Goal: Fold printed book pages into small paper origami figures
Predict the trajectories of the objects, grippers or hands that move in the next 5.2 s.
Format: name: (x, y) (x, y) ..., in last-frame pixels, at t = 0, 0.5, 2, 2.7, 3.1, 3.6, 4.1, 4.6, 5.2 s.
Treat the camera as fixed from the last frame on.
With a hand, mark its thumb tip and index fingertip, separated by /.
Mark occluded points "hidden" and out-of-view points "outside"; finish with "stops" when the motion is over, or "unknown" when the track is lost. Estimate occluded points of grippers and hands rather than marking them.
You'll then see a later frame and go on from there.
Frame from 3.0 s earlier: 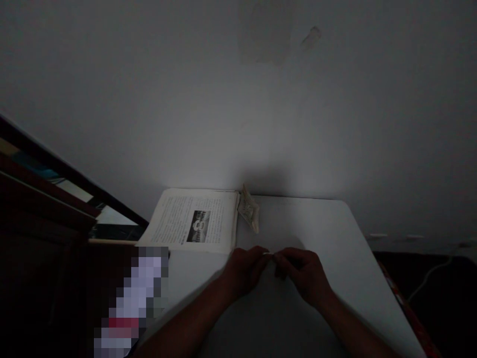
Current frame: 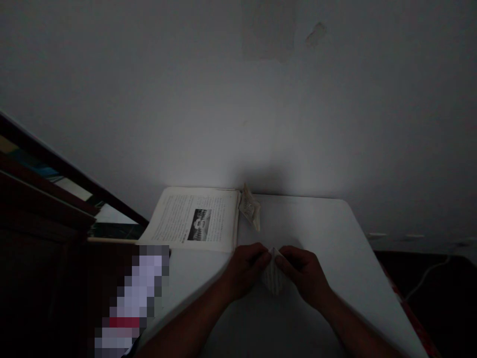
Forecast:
folded printed paper boat: (274, 272) (277, 279) (276, 277) (275, 264) (275, 250) (273, 250) (273, 250) (272, 258) (272, 256)
left hand: (271, 256)/(267, 268) (274, 253)/(272, 267) (270, 252)/(268, 260) (265, 255)/(266, 246) (268, 260)/(268, 250) (266, 261)/(269, 258) (270, 262)/(273, 257) (266, 261)/(264, 266) (267, 258)/(267, 258)
right hand: (275, 260)/(277, 269) (278, 257)/(279, 268) (281, 254)/(285, 267) (284, 254)/(278, 251) (288, 263)/(280, 243) (282, 265)/(279, 259) (279, 265)/(277, 260) (275, 262)/(269, 260) (277, 261)/(278, 248)

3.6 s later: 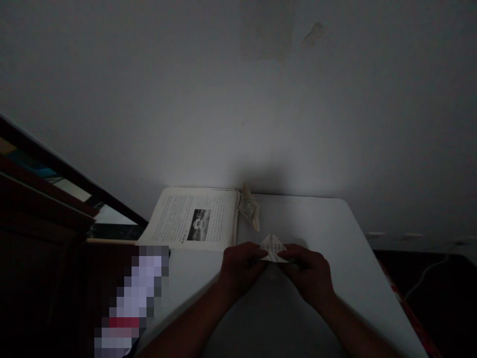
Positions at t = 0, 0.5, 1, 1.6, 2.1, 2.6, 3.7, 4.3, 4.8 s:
folded printed paper boat: (272, 250) (273, 249) (271, 257) (271, 256) (262, 251) (271, 250) (272, 257) (274, 273) (274, 274)
left hand: (266, 260)/(268, 257) (269, 261)/(272, 257) (265, 261)/(263, 266) (266, 257)/(267, 257) (266, 259)/(268, 254) (261, 260)/(265, 256) (267, 260)/(269, 256) (270, 257)/(271, 260) (267, 253)/(266, 262)
right hand: (281, 264)/(278, 258) (278, 264)/(276, 260) (274, 261)/(269, 259) (276, 260)/(277, 248) (276, 272)/(271, 253) (284, 261)/(280, 254) (279, 262)/(277, 254) (276, 261)/(271, 258) (278, 255)/(277, 264)

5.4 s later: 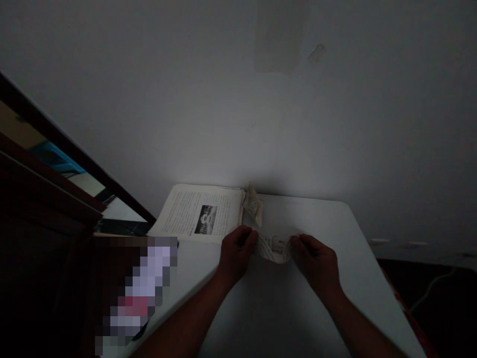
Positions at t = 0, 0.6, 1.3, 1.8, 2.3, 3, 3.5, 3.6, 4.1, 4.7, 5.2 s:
folded printed paper boat: (274, 249) (275, 236) (275, 244) (274, 248) (276, 251) (277, 233) (278, 250) (277, 250) (278, 256) (278, 259) (276, 264)
left hand: (256, 233)/(255, 240) (245, 225)/(246, 229) (247, 237)/(247, 241) (246, 242)/(251, 243) (262, 252)/(268, 249) (272, 246)/(272, 250) (280, 255)/(278, 258) (280, 255)/(276, 262) (279, 254)/(266, 264) (276, 251)/(271, 264) (274, 248)/(271, 261)
right hand: (292, 240)/(291, 242) (306, 232)/(302, 239) (298, 239)/(301, 244) (296, 244)/(295, 237) (296, 264)/(285, 246) (291, 249)/(290, 238) (283, 255)/(285, 264) (283, 256)/(283, 262) (282, 256)/(282, 259) (282, 258)/(285, 262) (281, 263)/(284, 266)

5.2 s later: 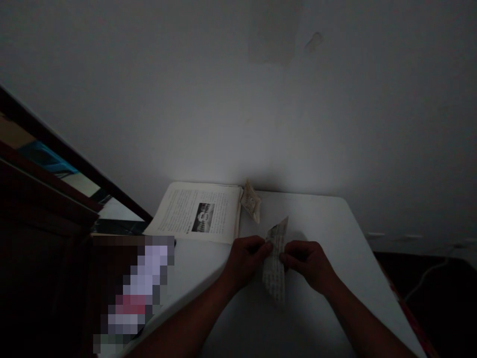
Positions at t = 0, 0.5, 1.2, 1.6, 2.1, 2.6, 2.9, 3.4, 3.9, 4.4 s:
folded printed paper boat: (274, 261) (272, 267) (271, 273) (278, 254) (283, 245) (288, 240) (288, 238) (278, 240) (276, 239) (284, 244)
left hand: (272, 245)/(269, 257) (268, 240)/(266, 252) (266, 237)/(264, 251) (274, 244)/(270, 261) (276, 245)/(273, 262) (284, 255)/(274, 269) (290, 274)/(283, 273) (286, 269)/(271, 226) (276, 257)/(277, 230) (276, 253)/(287, 240)
right hand: (279, 259)/(282, 262) (277, 263)/(283, 269) (276, 271)/(284, 279) (283, 251)/(285, 254) (287, 243)/(288, 247) (291, 240)/(293, 243) (294, 238)/(294, 240) (285, 245)/(286, 247) (281, 252)/(278, 249) (282, 250)/(279, 250)

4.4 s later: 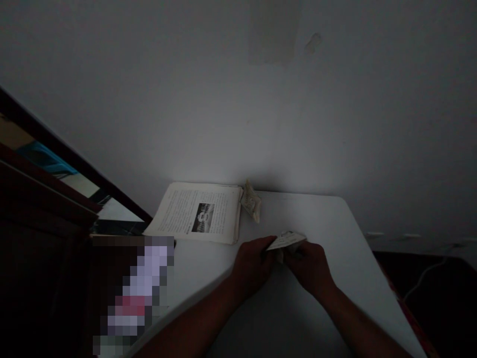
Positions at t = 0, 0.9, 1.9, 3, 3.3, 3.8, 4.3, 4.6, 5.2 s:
folded printed paper boat: (284, 244) (282, 254) (273, 247) (279, 250) (279, 248) (274, 240) (273, 242) (273, 242) (259, 225)
left hand: (275, 252)/(286, 239) (271, 239)/(275, 230) (264, 241)/(268, 227) (270, 249)/(274, 229) (266, 245)/(267, 232) (268, 243)/(265, 225) (262, 238)/(265, 224) (263, 239)/(265, 224) (250, 229)/(248, 214)
right hand: (282, 250)/(278, 250) (282, 249)/(279, 250) (278, 254)/(274, 240) (282, 251)/(279, 245) (285, 249)/(279, 243) (285, 252)/(282, 239) (289, 250)/(284, 239) (290, 250)/(285, 239) (276, 271)/(273, 269)

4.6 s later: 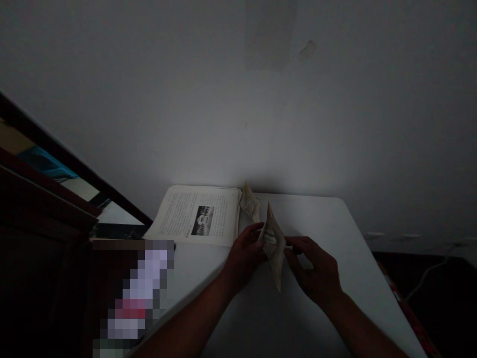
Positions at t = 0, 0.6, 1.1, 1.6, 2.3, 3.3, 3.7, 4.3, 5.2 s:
folded printed paper boat: (273, 245) (259, 228) (275, 216) (270, 204) stops
left hand: (263, 242)/(264, 226) (250, 232)/(248, 217) (261, 243)/(255, 223) (265, 250)/(261, 233) (265, 253)/(264, 238) (227, 247)/(230, 229) (227, 247)/(229, 229) (222, 235)/(227, 237) (221, 233)/(217, 236)
right hand: (290, 252)/(284, 241) (276, 274)/(273, 271) (289, 257)/(288, 257) (279, 228)/(276, 230) (278, 234)/(279, 230) (263, 248)/(271, 261) (266, 245)/(273, 258) stops

